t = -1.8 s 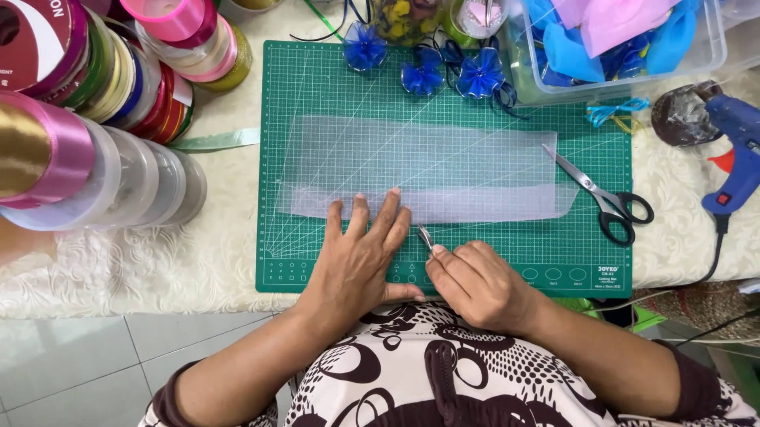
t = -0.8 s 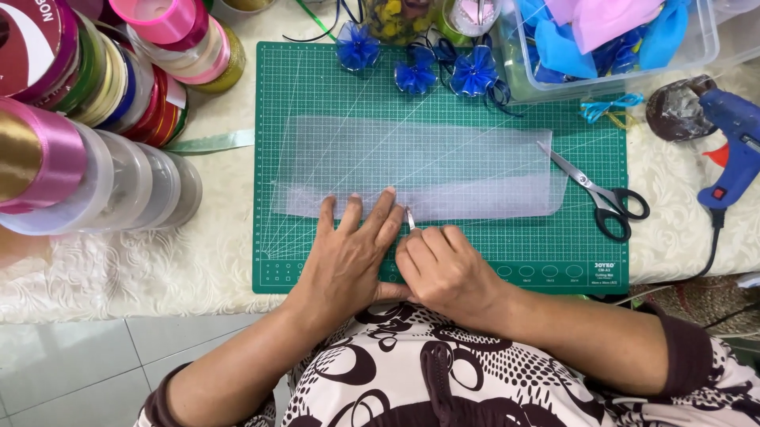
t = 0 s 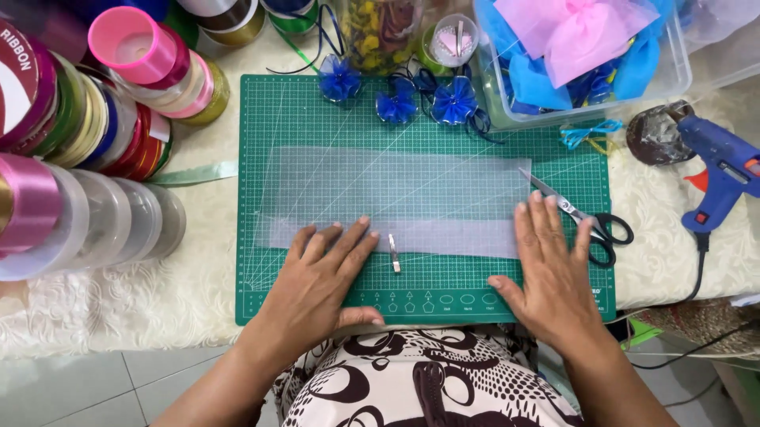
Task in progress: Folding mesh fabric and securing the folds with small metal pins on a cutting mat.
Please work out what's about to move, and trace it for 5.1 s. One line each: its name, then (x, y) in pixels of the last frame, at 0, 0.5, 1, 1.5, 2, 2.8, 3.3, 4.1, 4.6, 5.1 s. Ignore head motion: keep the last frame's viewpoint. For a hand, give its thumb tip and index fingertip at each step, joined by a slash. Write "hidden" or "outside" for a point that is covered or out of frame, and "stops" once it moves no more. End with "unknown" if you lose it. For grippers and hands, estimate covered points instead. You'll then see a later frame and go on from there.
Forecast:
sheer pink mesh fabric strip: (395, 203) (402, 196) (400, 200) (403, 199) (402, 203) (403, 200) (400, 207) (402, 216) stops
black-handled scissors: (576, 215) (576, 178) (601, 202) stops
left hand: (387, 322)/(374, 234) (369, 273)/(369, 213) (333, 254)/(330, 231) (322, 190)/(320, 145) (318, 179)/(316, 169) (340, 164)/(355, 138) (331, 174)/(343, 169) (328, 203)/(336, 204) (330, 208)/(336, 211) (327, 217)/(333, 219)
right hand: (493, 275)/(523, 203) (575, 229)/(585, 182) (499, 232)/(487, 228) (507, 198)/(504, 163) (506, 183)/(509, 174) (504, 187)/(489, 185) (495, 191)/(494, 196) (496, 214)/(491, 217) (494, 218)/(490, 225) (496, 226)/(490, 223)

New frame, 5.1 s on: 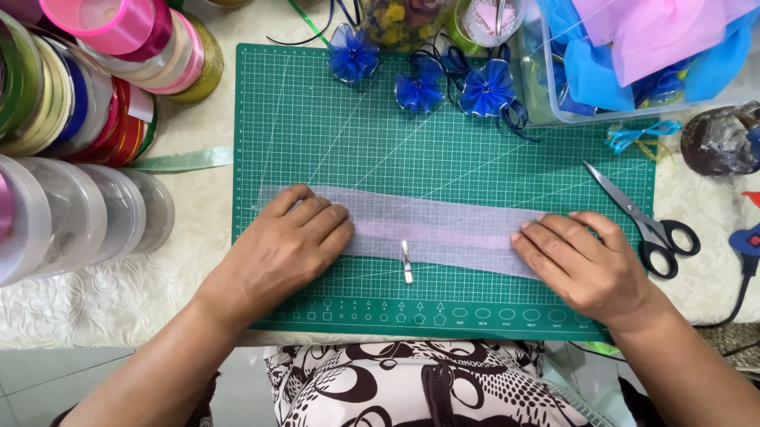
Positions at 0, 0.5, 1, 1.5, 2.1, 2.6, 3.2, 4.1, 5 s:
left hand: (334, 225)/(341, 227) (372, 267)/(381, 228) (363, 253)/(388, 231) (396, 278)/(401, 233) (397, 279)/(402, 234) (396, 277)/(404, 233) (394, 277)/(402, 232) (399, 290)/(401, 232) (400, 290)/(401, 231)
right hand: (524, 243)/(516, 238) (540, 248)/(535, 247) (554, 250)/(543, 244) (572, 269)/(597, 233) (565, 256)/(581, 222) (561, 246)/(562, 227) (556, 244)/(555, 239) (460, 269)/(447, 227) outside/(508, 23)

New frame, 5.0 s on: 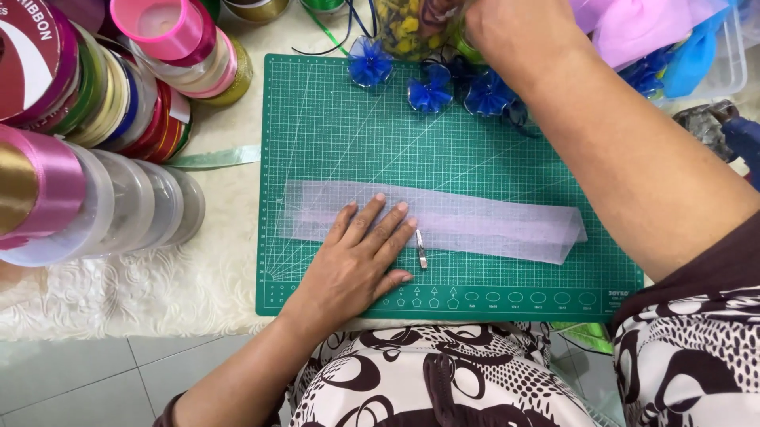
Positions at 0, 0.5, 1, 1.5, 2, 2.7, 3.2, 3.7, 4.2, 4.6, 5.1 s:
sheer pink mesh fabric strip: (430, 221) (429, 223) (428, 223) (424, 223) (423, 223) (425, 224) (424, 224) (424, 224) (423, 223) (427, 208) (395, 222)
small silver metal clip: (420, 249) (420, 249) (420, 249) (420, 249) (420, 249) (420, 249) (420, 249) (420, 249) (420, 249) (403, 231) (363, 226)
small silver metal clip: hidden hidden hidden (428, 211) (421, 211) (431, 181) (423, 183) (421, 192) (423, 185) (451, 181) (430, 206)
left hand: (416, 277)/(416, 222) (415, 276)/(415, 224) (413, 277)/(414, 225) (414, 276)/(414, 224) (423, 278)/(412, 228) (427, 279)/(414, 229) (427, 283)/(413, 231) (427, 282)/(413, 230) (417, 277)/(416, 221) (338, 277)/(324, 237) (354, 271)/(324, 220)

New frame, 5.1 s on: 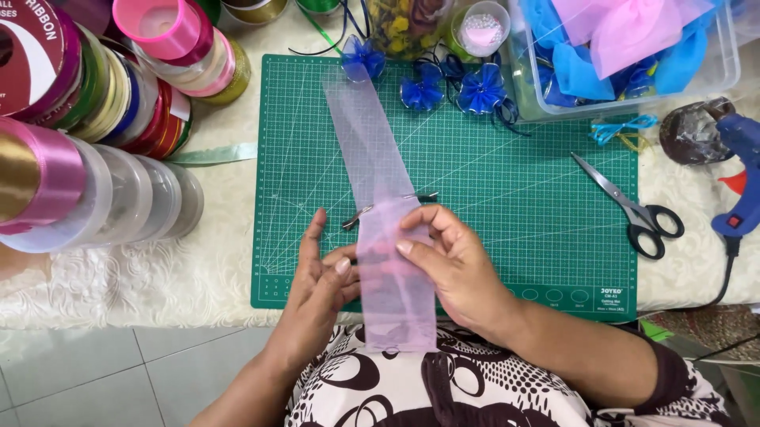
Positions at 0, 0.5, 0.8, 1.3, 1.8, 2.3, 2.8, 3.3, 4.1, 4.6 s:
sheer pink mesh fabric strip: (386, 213) (345, 239) (351, 246) (408, 259) (393, 240) (391, 233) (391, 235) (380, 234) (382, 230) (383, 236)
small silver metal clip: (356, 218) (339, 224) (329, 228) (406, 234) (381, 212) (384, 203) stops
small silver metal clip: (422, 198) (395, 246) (378, 277) (415, 298) (393, 278) (397, 273) stops
left hand: (344, 260)/(319, 212) (336, 276)/(309, 183) (327, 293)/(336, 193) (366, 291)/(428, 209) (332, 237)/(399, 191) (400, 256)/(383, 226) (398, 242)/(385, 224) (444, 306)/(468, 235) (457, 320)/(481, 235) (473, 317)/(494, 230)
right hand: (401, 248)/(402, 229) (381, 304)/(355, 263) (421, 252)/(408, 204) (509, 283)/(499, 263) (464, 258)/(460, 213) (454, 261)/(447, 219) (485, 219)/(483, 219) (480, 214)/(485, 218) (529, 215)/(525, 196) (503, 226)/(488, 195)

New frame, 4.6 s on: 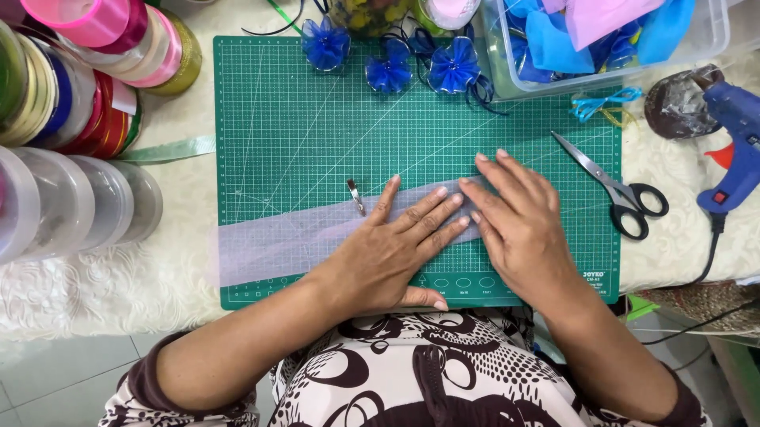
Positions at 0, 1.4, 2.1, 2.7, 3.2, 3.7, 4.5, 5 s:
sheer pink mesh fabric strip: (354, 229) (378, 237) (383, 233) (393, 217) (391, 213) (389, 215) stops
small silver metal clip: (371, 267) (371, 267) (371, 267) (391, 251) (389, 252) stops
left hand: (449, 309)/(469, 218) (425, 213)/(417, 180) (426, 221)/(429, 194) (446, 205)/(446, 183) (464, 172)/(462, 180) (477, 178)/(476, 188) (475, 186)/(482, 190) (466, 203)/(482, 196)
right hand: (478, 213)/(461, 182) (469, 216)/(456, 183) (492, 214)/(497, 169) (477, 194)/(485, 181) (478, 203)/(486, 187) (493, 201)/(494, 191) (493, 199)/(506, 186) (497, 194)/(505, 185)

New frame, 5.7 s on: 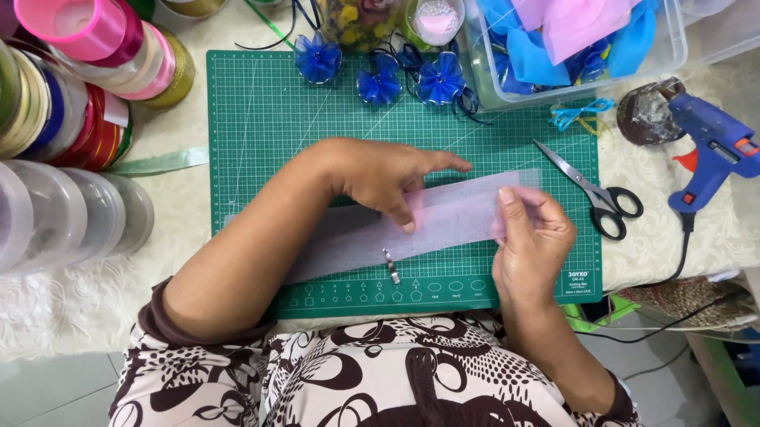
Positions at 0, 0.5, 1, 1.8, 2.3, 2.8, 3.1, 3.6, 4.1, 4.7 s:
sheer pink mesh fabric strip: (382, 234) (423, 229) (441, 230) (454, 215) (448, 213) (444, 212) (443, 210) (450, 214) (449, 216) (469, 206)
small silver metal clip: hidden hidden hidden hidden (432, 186) hidden hidden hidden hidden (445, 165)
small silver metal clip: (391, 266) (435, 258) (459, 256) hidden hidden hidden hidden hidden hidden hidden
left hand: (408, 226)/(466, 169) (435, 227)/(517, 154) (440, 231)/(482, 228) (480, 199)/(499, 168) (439, 165)/(471, 170) (449, 184)/(473, 169) (444, 182)/(465, 165) (453, 189)/(468, 176) (443, 183)/(455, 173) (470, 187)/(455, 60)
right hand: (504, 191)/(506, 189) (543, 170)/(551, 174) (563, 160)/(573, 161) (472, 199)/(469, 197) (460, 197)/(456, 193) (456, 196)/(452, 196) (481, 208)/(473, 190) (480, 197)/(480, 170) (456, 206)/(457, 188) (487, 192)/(488, 178)

